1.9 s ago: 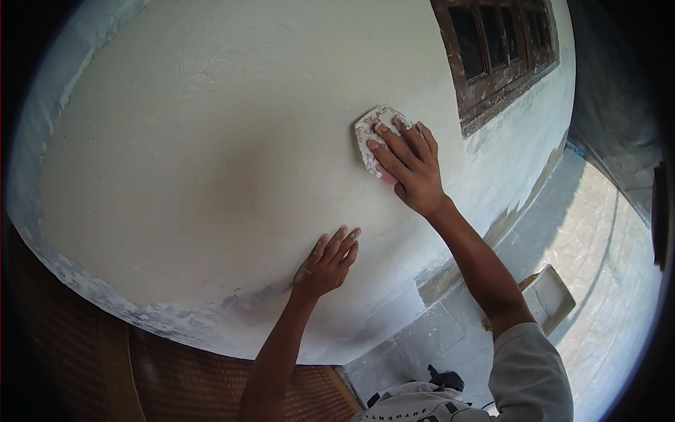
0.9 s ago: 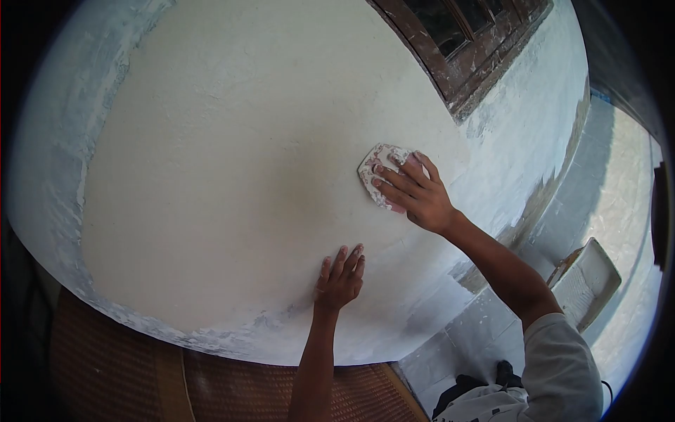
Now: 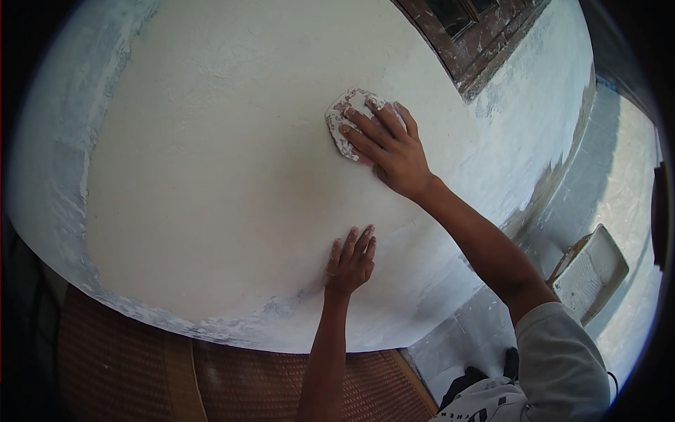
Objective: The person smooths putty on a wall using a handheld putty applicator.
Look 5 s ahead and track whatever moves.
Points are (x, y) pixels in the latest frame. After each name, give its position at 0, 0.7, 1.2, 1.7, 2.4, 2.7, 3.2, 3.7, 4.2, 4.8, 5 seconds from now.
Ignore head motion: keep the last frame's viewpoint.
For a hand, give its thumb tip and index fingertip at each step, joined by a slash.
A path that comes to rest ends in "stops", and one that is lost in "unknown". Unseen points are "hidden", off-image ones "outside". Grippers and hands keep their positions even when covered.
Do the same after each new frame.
pink putty-covered applicator: (358, 126) (367, 121) (389, 178) (376, 171) (387, 184) (359, 218) (346, 175) (359, 169) (509, 279) (595, 299) (597, 299)
left hand: (366, 255)/(369, 239) (367, 256)/(370, 240) (366, 254)/(371, 237) (366, 256)/(371, 239) (367, 258)/(373, 239) (368, 256)/(373, 237) (371, 256)/(371, 234) (368, 257)/(372, 237) (433, 278)/(442, 259) (568, 307)/(577, 290) (572, 304)/(582, 289)
right hand: (373, 161)/(351, 143) (382, 155)/(360, 135) (387, 183)/(370, 167) (373, 188)/(354, 175) (390, 200)/(370, 181) (366, 224)/(348, 202) (341, 209)/(325, 188) (361, 205)/(343, 183) (507, 285)/(511, 267) (593, 304)/(597, 293) (593, 304)/(598, 292)

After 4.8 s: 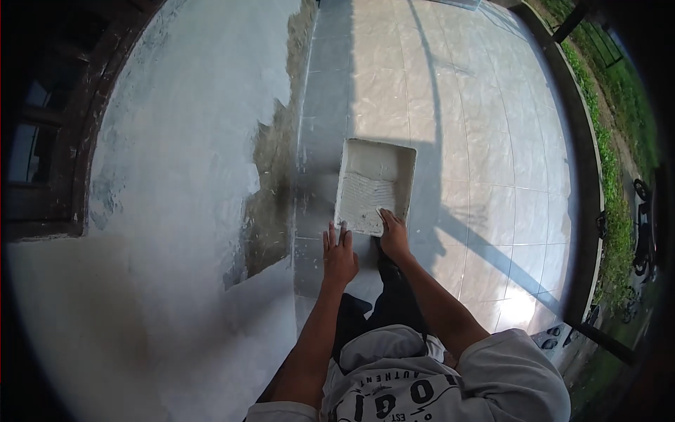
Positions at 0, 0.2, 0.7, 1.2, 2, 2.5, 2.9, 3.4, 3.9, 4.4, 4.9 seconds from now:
pink putty-covered applicator: (384, 217) (391, 208) (377, 192) (374, 190) (377, 194) (346, 212) (220, 262) (86, 361) (85, 365) (88, 366) (114, 362)
left hand: (352, 253)/(349, 232) (360, 240)/(360, 220) (354, 213)/(359, 194) (354, 215)/(358, 196) (341, 216)/(340, 195) (300, 255)/(283, 236) (217, 302)/(195, 291) (159, 386)/(148, 378) (157, 397)/(146, 389) stops
right hand: (385, 223)/(381, 210) (390, 215)/(387, 201) (376, 203)/(373, 188) (372, 200)/(369, 185) (381, 196)/(377, 192) (357, 205)/(345, 206) (227, 256)/(218, 246) (97, 361)/(82, 362) (106, 370)/(90, 377) (110, 372)/(91, 378) (128, 362)/(107, 369)

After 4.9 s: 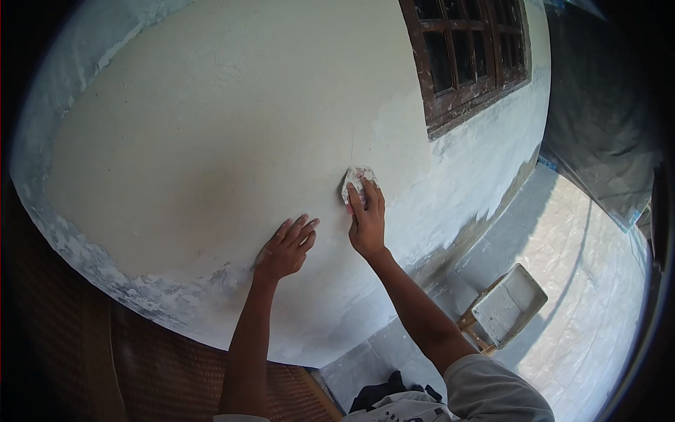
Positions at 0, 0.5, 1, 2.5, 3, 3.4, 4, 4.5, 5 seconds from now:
pink putty-covered applicator: (359, 189) (358, 185) (372, 139) (385, 143) (392, 112) (355, 254) (507, 309) (517, 315) (509, 317)
left hand: (301, 248)/(310, 233) (303, 247)/(310, 233) (302, 249)/(310, 233) (301, 250)/(309, 235) (301, 248)/(309, 233) (315, 254)/(323, 239) (478, 307)/(490, 291) (501, 312)/(509, 304) (496, 308)/(504, 303)
right hand: (358, 205)/(349, 181) (354, 201)/(347, 178) (364, 170)/(361, 143) (371, 165)/(372, 137) (377, 143)/(378, 114) (362, 269)/(355, 252) (506, 312)/(508, 305) (516, 316)/(517, 311) (502, 318)/(508, 312)

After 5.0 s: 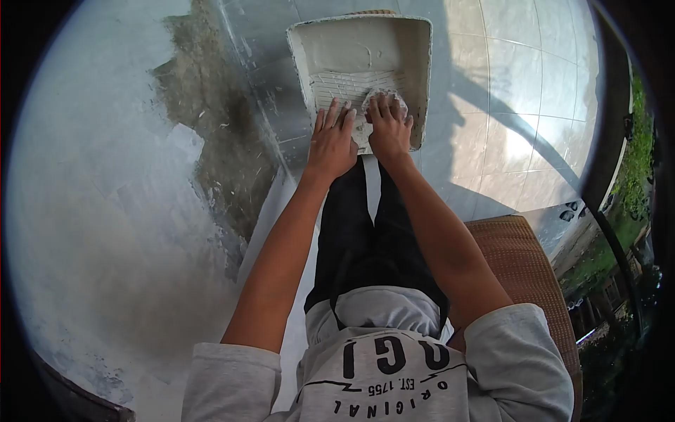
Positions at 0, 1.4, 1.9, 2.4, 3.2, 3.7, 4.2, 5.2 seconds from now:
pink putty-covered applicator: (384, 105) (390, 96) (390, 136) (276, 154) outside outside outside outside
left hand: (348, 139)/(351, 110) (330, 153)/(331, 129) (302, 185)/(291, 159) (248, 262)/(219, 253) (213, 414)/(201, 416) (212, 410)/(197, 414) stops
right hand: (375, 118)/(374, 98) (380, 106)/(383, 91) (392, 142)/(386, 123) (284, 161)/(262, 141) outside outside outside (188, 417)/outside

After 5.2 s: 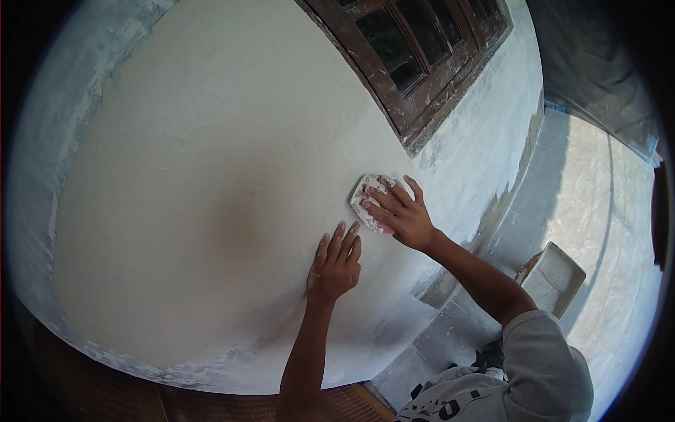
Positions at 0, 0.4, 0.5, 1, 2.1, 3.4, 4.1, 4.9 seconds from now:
pink putty-covered applicator: (378, 203) (370, 205) (348, 186) (349, 181) (367, 189) (391, 188) (507, 293) (559, 300)
left hand: (353, 258)/(354, 237) (353, 258)/(354, 240) (353, 257)/(354, 240) (352, 257)/(353, 241) (353, 256)/(351, 243) (352, 258)/(354, 242) (454, 288)/(458, 269) (540, 300)/(545, 288)
right hand: (372, 220)/(356, 202) (367, 225)/(351, 210) (355, 210)/(338, 194) (359, 209)/(344, 194) (375, 202)/(359, 197) (393, 206)/(379, 183) (505, 303)/(502, 292) (554, 304)/(557, 295)

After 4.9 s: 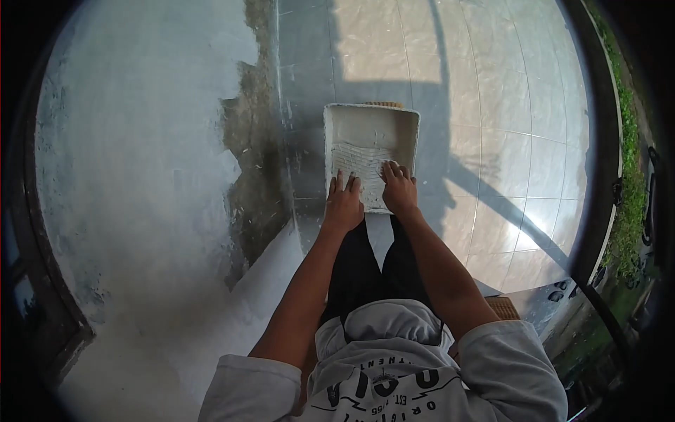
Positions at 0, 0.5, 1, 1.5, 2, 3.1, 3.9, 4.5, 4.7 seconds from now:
pink putty-covered applicator: (391, 172) (390, 161) (391, 159) (376, 186) (376, 198) (106, 391) (106, 400) (98, 389) (121, 374)
left hand: (357, 201)/(355, 178) (350, 194)/(353, 174) (340, 189)/(342, 169) (329, 193)/(328, 170) (316, 217)/(303, 196) (172, 394)/(156, 390) (167, 386)/(154, 381) stops
right hand: (388, 183)/(386, 166) (384, 168)/(394, 158) (382, 165)/(397, 156) (377, 193)/(376, 182) (384, 200)/(372, 192) (110, 395)/(98, 386) (117, 393)/(106, 409) (117, 383)/(107, 400) (131, 370)/(119, 387)

